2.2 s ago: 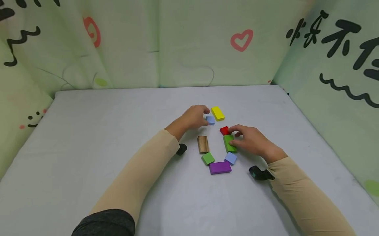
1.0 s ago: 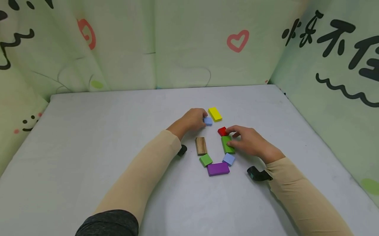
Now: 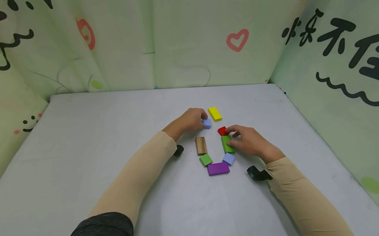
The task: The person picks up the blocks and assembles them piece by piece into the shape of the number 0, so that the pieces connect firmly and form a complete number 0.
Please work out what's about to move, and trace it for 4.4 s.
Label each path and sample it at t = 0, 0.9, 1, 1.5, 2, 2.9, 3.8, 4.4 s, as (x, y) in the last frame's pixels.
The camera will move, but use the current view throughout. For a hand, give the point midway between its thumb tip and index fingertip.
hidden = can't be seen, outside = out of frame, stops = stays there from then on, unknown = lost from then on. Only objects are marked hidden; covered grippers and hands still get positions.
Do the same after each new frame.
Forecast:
small light blue square block: (207, 123) (205, 130) stops
left hand: (210, 122) (208, 128) (207, 128) (206, 129) (207, 127) (208, 129) (208, 129) (206, 133)

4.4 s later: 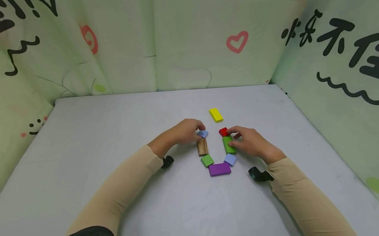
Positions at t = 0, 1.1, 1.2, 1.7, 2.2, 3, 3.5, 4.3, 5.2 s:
right hand: (232, 138) (232, 138) (232, 138) (231, 137) (228, 124) (222, 115) (222, 115) (223, 118) (221, 120)

